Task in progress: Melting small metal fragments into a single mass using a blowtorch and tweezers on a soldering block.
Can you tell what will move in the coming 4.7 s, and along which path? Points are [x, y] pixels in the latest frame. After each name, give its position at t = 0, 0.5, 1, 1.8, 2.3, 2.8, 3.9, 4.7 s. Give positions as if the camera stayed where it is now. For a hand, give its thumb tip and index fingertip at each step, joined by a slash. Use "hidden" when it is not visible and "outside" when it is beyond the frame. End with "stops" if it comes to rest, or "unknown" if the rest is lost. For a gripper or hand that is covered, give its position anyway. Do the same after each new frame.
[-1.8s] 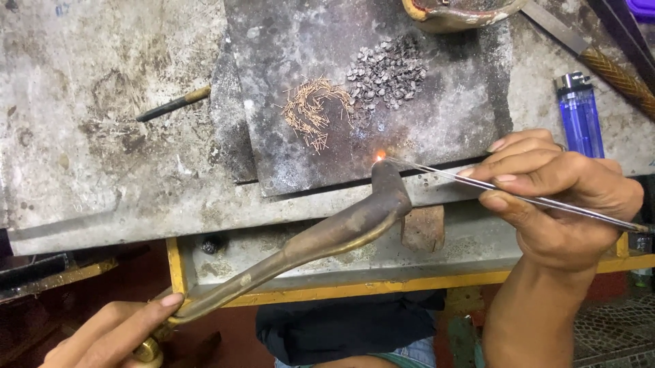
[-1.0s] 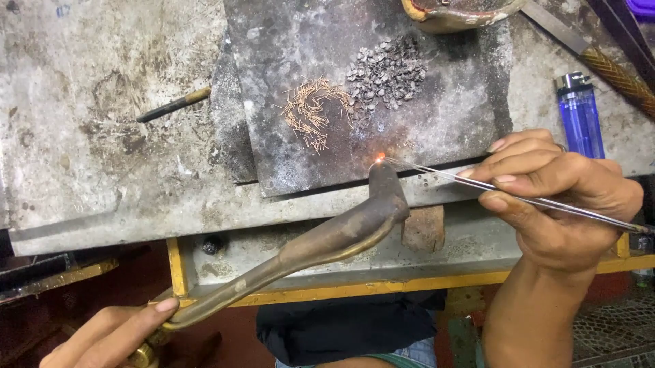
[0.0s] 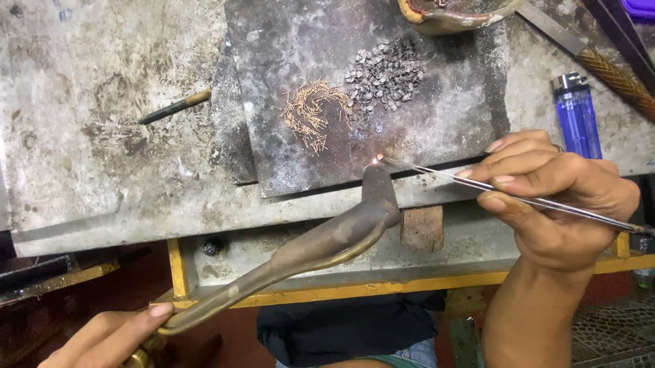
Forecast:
brass blowtorch: [280, 261] [290, 257] [290, 258] [266, 265] [250, 263] [255, 252] [241, 241] [224, 234]
long silver tweezers: [522, 196] [520, 197] [520, 198] [516, 196] [513, 195] [520, 196] [536, 192] [511, 168]
left hand: [158, 351]/[175, 305] [162, 342]/[182, 298] [159, 340]/[181, 300] [143, 360]/[162, 307] [136, 359]/[147, 308] [145, 364]/[154, 304] [141, 363]/[147, 302] [134, 359]/[137, 301]
right hand: [478, 193]/[504, 189] [479, 193]/[505, 189] [479, 193]/[507, 190] [478, 194]/[505, 190] [476, 194]/[501, 186] [481, 196]/[504, 185] [507, 191]/[528, 184] [466, 159]/[496, 158]

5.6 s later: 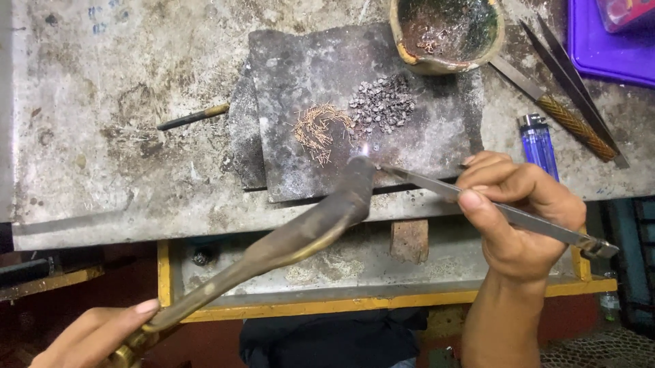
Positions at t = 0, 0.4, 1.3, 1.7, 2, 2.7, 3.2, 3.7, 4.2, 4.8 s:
brass blowtorch: [258, 256] [282, 259] [292, 266] [292, 265] [297, 266] [243, 267] [245, 261] [281, 271] [295, 278] [305, 277]
long silver tweezers: [498, 210] [504, 210] [510, 213] [509, 209] [531, 194] [533, 169] [547, 107] [509, 200] [509, 202] [497, 196]
left hand: [148, 359]/[159, 302] [161, 358]/[180, 300] [158, 352]/[183, 304] [156, 351]/[181, 303] [158, 351]/[183, 304] [125, 365]/[140, 308] [125, 363]/[146, 307] [145, 361]/[175, 311] [144, 355]/[177, 310] [137, 355]/[179, 305]
right hand: [464, 191]/[491, 206] [473, 194]/[500, 205] [478, 194]/[499, 207] [478, 189]/[500, 204] [517, 178]/[532, 191] [508, 144]/[522, 170] [484, 102]/[525, 122] [479, 205]/[502, 197] stops

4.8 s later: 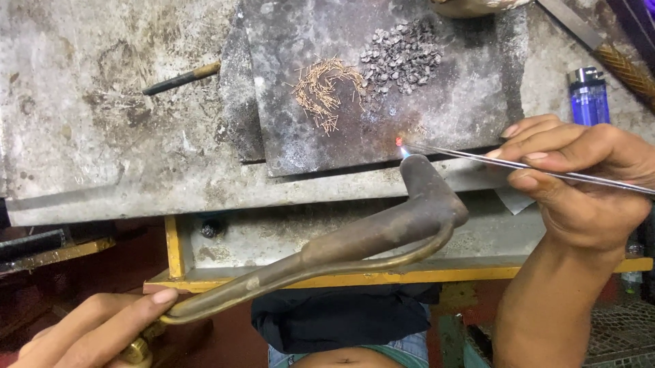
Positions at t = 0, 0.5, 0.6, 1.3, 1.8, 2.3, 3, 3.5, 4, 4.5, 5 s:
left hand: [132, 339]/[174, 287] [143, 337]/[175, 286] [130, 338]/[169, 292] [151, 332]/[181, 282] [142, 333]/[179, 286] [143, 327]/[176, 286] [139, 332]/[179, 285] [141, 329]/[179, 279] stops

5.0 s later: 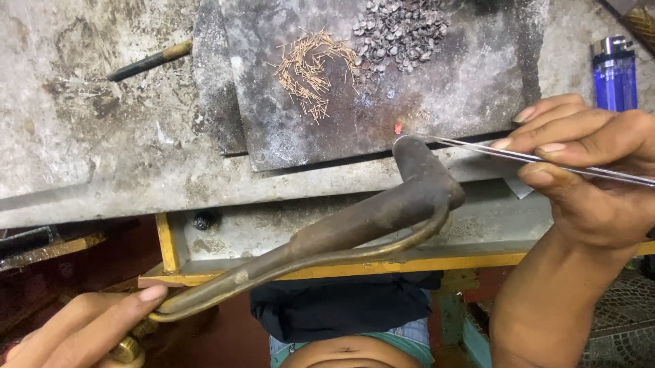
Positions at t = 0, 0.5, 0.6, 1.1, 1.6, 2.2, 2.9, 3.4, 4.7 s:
brass blowtorch: [302, 247] [290, 253] [286, 253] [269, 248] [228, 240] [202, 212] [210, 213] [217, 219] [217, 220]
long silver tweezers: [540, 160] [541, 159] [542, 160] [545, 161] [610, 109] [578, 144] [538, 142] [559, 163] [563, 170]
tiny metal fragment: hidden hidden hidden hidden hidden hidden [374, 82] [387, 115] [392, 131]
left hand: [123, 333]/[164, 287] [122, 341]/[150, 289] [124, 346]/[149, 292] [120, 350]/[140, 294] [100, 351]/[107, 297] [108, 352]/[100, 278] [102, 335]/[106, 280] [99, 337]/[112, 284] [96, 336]/[112, 282]
right hand: [525, 169]/[560, 155] [525, 168]/[561, 154] [524, 168]/[558, 154] [525, 168]/[558, 156] [602, 122]/[637, 118] [530, 118]/[564, 129] [488, 124]/[518, 129] [502, 165]/[544, 156] [502, 175]/[537, 158]

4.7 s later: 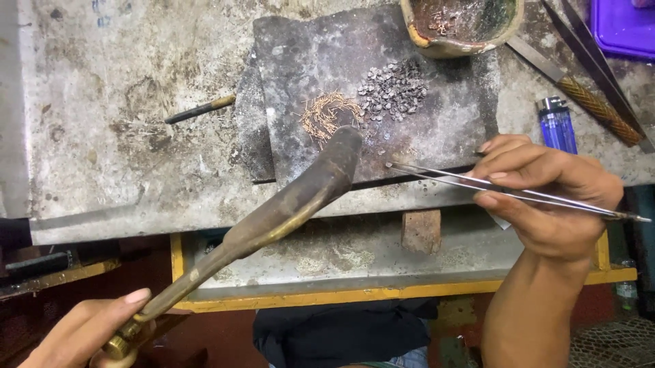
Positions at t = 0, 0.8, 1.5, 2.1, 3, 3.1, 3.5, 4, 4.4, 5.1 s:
brass blowtorch: [237, 242] [287, 254] [298, 252] [308, 255] [256, 251] [252, 253] [241, 246] [270, 255] [293, 255] [299, 259]
long silver tweezers: [517, 192] [520, 191] [517, 195] [518, 188] [538, 158] [544, 139] [555, 95] [532, 180] [524, 188] [522, 189]
left hand: [125, 346]/[147, 294] [163, 347]/[182, 294] [170, 339]/[192, 287] [177, 334]/[200, 286] [137, 347]/[156, 296] [138, 351]/[154, 295] [139, 354]/[149, 296] [144, 364]/[165, 303] [174, 355]/[186, 293] [164, 339]/[189, 294]
right hand: [474, 197]/[498, 184] [480, 198]/[508, 185] [472, 198]/[498, 184] [491, 188]/[521, 177] [515, 136]/[534, 162] [508, 115]/[536, 147] [484, 92]/[517, 114] [497, 180]/[524, 177] [488, 192]/[510, 187] [485, 192]/[506, 185]

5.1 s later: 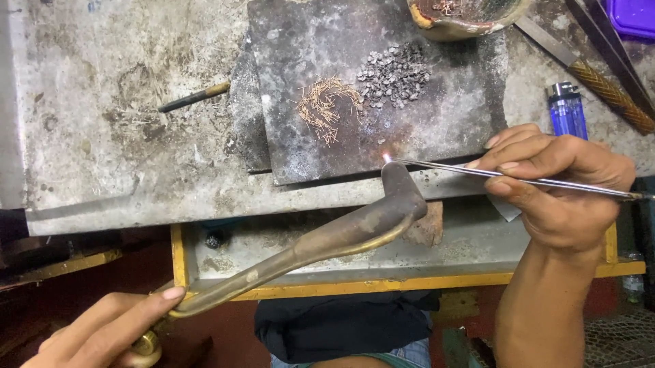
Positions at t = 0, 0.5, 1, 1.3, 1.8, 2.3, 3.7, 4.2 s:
brass blowtorch: [297, 251] [301, 251] [301, 254] [300, 251] [300, 252] [300, 245] [247, 266] hidden
long silver tweezers: [527, 180] [523, 181] [523, 182] [522, 181] [523, 183] [522, 182] [523, 177] [507, 175]
left hand: [160, 331]/[183, 286] [164, 335]/[187, 286] [160, 331]/[184, 289] [165, 335]/[186, 287] [162, 336]/[187, 286] [162, 336]/[189, 282] [112, 335]/[126, 290] unknown

